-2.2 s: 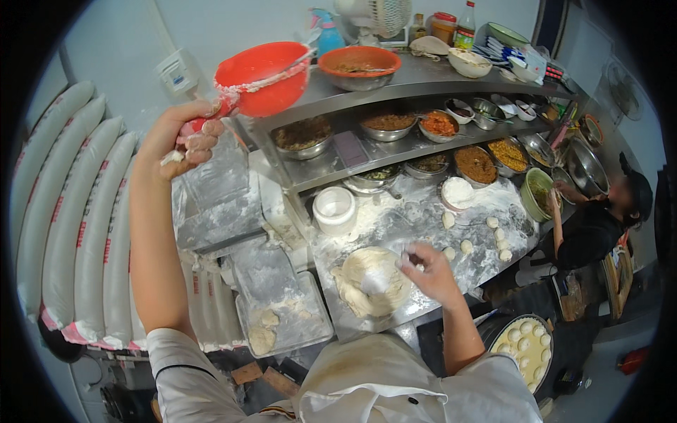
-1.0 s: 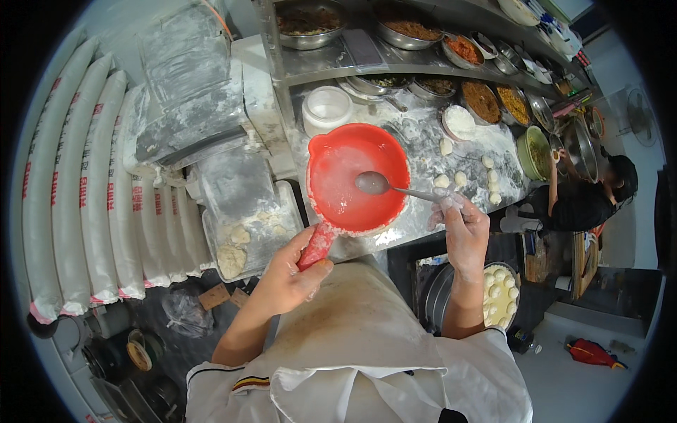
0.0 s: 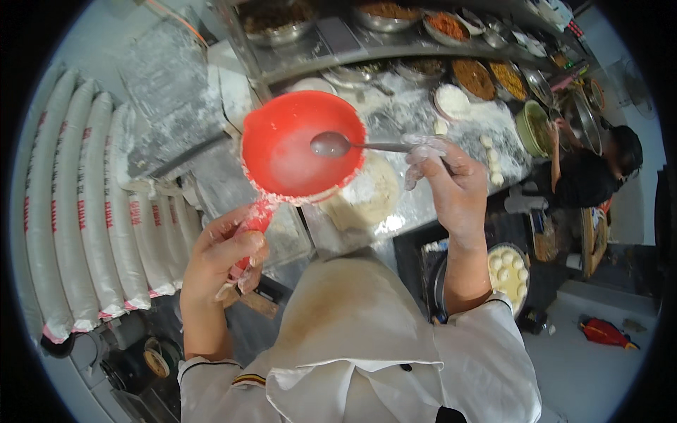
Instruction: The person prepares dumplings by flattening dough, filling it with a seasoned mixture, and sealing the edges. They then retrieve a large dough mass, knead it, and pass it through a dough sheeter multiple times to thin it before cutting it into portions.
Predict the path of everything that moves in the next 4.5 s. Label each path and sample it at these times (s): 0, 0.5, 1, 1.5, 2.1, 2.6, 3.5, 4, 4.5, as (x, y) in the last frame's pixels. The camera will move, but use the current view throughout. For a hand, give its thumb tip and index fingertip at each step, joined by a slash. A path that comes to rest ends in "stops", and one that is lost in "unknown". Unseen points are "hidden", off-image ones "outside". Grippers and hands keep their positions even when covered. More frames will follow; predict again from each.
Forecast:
red plastic water scoop: (301, 147) outside outside outside stops
metal spoon: (370, 146) outside outside outside outside outside outside outside hidden
large dough mass: (363, 197) (363, 197) (363, 197) (363, 197) (353, 186) (358, 184) (348, 197) (153, 60) (165, 97)
left hand: (258, 235)/(271, 218) (133, 4)/(145, 23) outside (295, 197)/(295, 203) (349, 215)/(336, 213) (335, 180)/(333, 179) (316, 208)/(314, 190) (143, 104)/(138, 100) (158, 122)/(160, 133)
right hand: (421, 155)/(411, 144) (444, 114)/(430, 102) (437, 201)/(432, 199) (390, 202)/(387, 206) (356, 234)/(372, 214) (362, 214)/(361, 206) (371, 189)/(369, 175) (149, 29)/(152, 17) unknown

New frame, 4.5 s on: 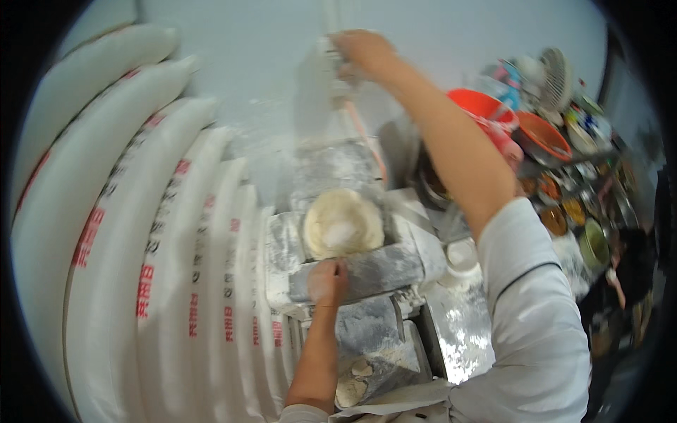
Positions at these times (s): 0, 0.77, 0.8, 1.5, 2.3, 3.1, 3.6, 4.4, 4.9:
large dough mass: (343, 225) (343, 225) (343, 225) (366, 310) (367, 318) (363, 313) (366, 314) (333, 214) (354, 230)
left hand: (341, 259)/(337, 270) (373, 333)/(369, 332) (370, 332)/(365, 331) (335, 320)/(349, 320) (342, 334)/(343, 334) (331, 330)/(336, 329) (347, 325)/(337, 310) (312, 194)/(310, 180) (346, 228)/(345, 223)
right hand: (347, 69)/(341, 50) (372, 354)/(373, 345) (379, 348)/(380, 346) (386, 309)/(378, 308) (392, 327)/(387, 326) (392, 317)/(384, 318) (380, 320)/(384, 310) (363, 254)/(365, 252) (387, 373)/(380, 366)

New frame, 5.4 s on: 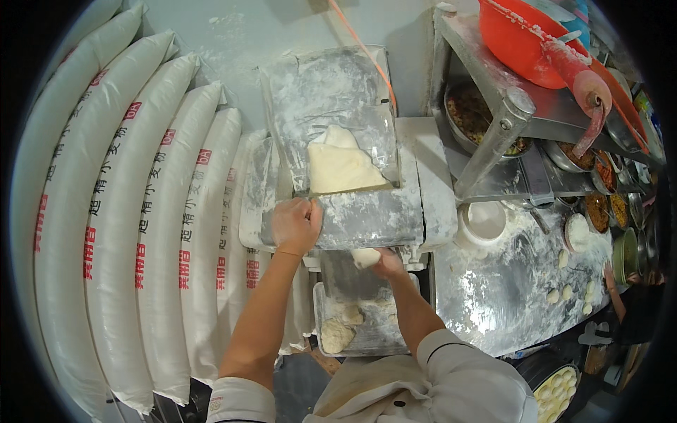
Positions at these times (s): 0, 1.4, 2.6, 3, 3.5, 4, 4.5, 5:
large dough mass: (345, 167) (371, 290) (363, 260) (350, 307) (327, 142) (327, 173) (327, 173) (351, 258)
left hand: (315, 203)/(308, 217) (315, 198)/(308, 204) (315, 201)/(308, 210) (318, 200)/(312, 206) (318, 198)/(311, 205) (310, 202)/(303, 211) (300, 204)/(293, 213) (312, 197)/(304, 205)
right hand: (376, 244)/(367, 238) (386, 339)/(388, 323) (388, 256)/(382, 254) (364, 275)/(367, 257) (362, 146)/(352, 120) (333, 350)/(323, 333) (373, 233)/(364, 224) (376, 256)/(373, 247)

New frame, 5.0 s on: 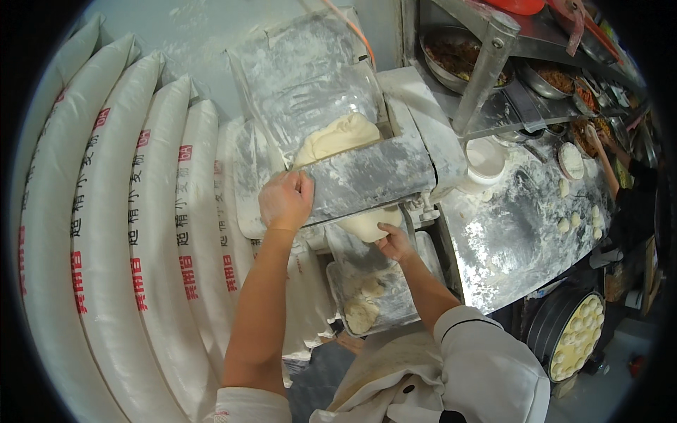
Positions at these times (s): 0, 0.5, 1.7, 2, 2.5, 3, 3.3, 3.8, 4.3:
large dough mass: (365, 221) (383, 239) (351, 234) (372, 226) (363, 201) (323, 121) (336, 120) (334, 138) (370, 227)
left hand: (303, 175)/(297, 185) (304, 176)/(298, 186) (302, 180)/(298, 192) (315, 168)/(311, 178) (301, 178)/(298, 188) (309, 175)/(304, 185) (309, 175)/(303, 186) (302, 182)/(297, 192) (304, 174)/(299, 186)
right hand: (382, 223)/(376, 216) (401, 259)/(398, 247) (381, 207)/(371, 205) (391, 218)/(390, 215) (343, 98)/(333, 105) (336, 107)/(326, 87) (364, 297)/(352, 288) (387, 202)/(373, 192) (388, 230)/(383, 221)

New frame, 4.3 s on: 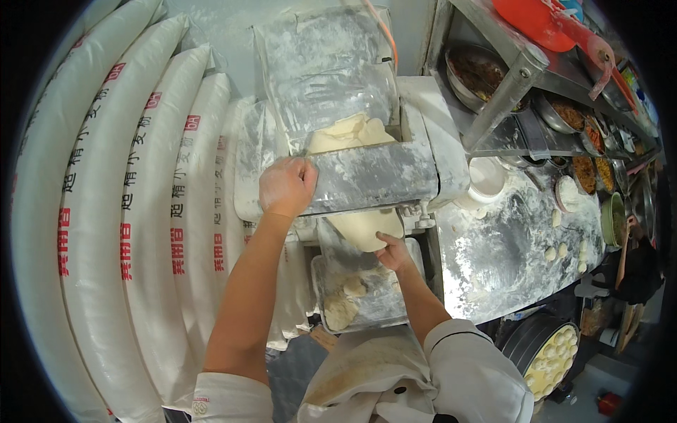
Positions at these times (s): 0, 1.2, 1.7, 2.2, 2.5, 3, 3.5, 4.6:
large dough mass: (366, 226) (360, 227) (352, 231) (377, 258) (359, 169) (332, 122) (332, 122) (363, 231)
right hand: (381, 232)/(377, 222) (356, 228)/(350, 222) (379, 217)/(367, 213) (381, 252)/(381, 235) (396, 62)/(376, 72) (344, 88)/(342, 79) (367, 75)/(372, 69) (377, 244)/(374, 237)

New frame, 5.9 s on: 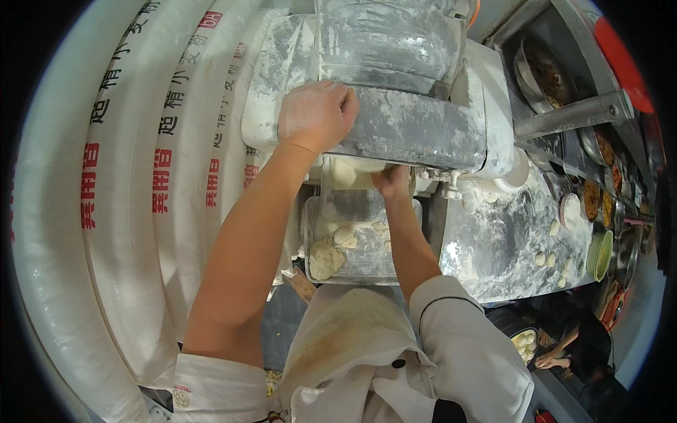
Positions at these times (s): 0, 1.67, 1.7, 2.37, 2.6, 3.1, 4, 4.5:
large dough mass: (358, 171) (392, 71) stops
white plastic tub: (515, 171) (515, 171) (515, 171) (503, 166) (491, 162) (479, 139) (479, 139) hidden
left hand: (349, 97)/(338, 105) (344, 93)/(333, 98) (337, 92)/(326, 97) (318, 90)/(302, 103) (322, 88)/(307, 102) (312, 88)/(296, 102) (311, 87)/(298, 100) (332, 91)/(321, 97)
right hand: (398, 147)/(386, 139) (413, 250)/(409, 241) (417, 261)/(414, 252) (520, 163)/(520, 154) (517, 155)/(515, 153) (535, 152)/(520, 151) (514, 161)/(517, 154) (512, 173)/(501, 166)

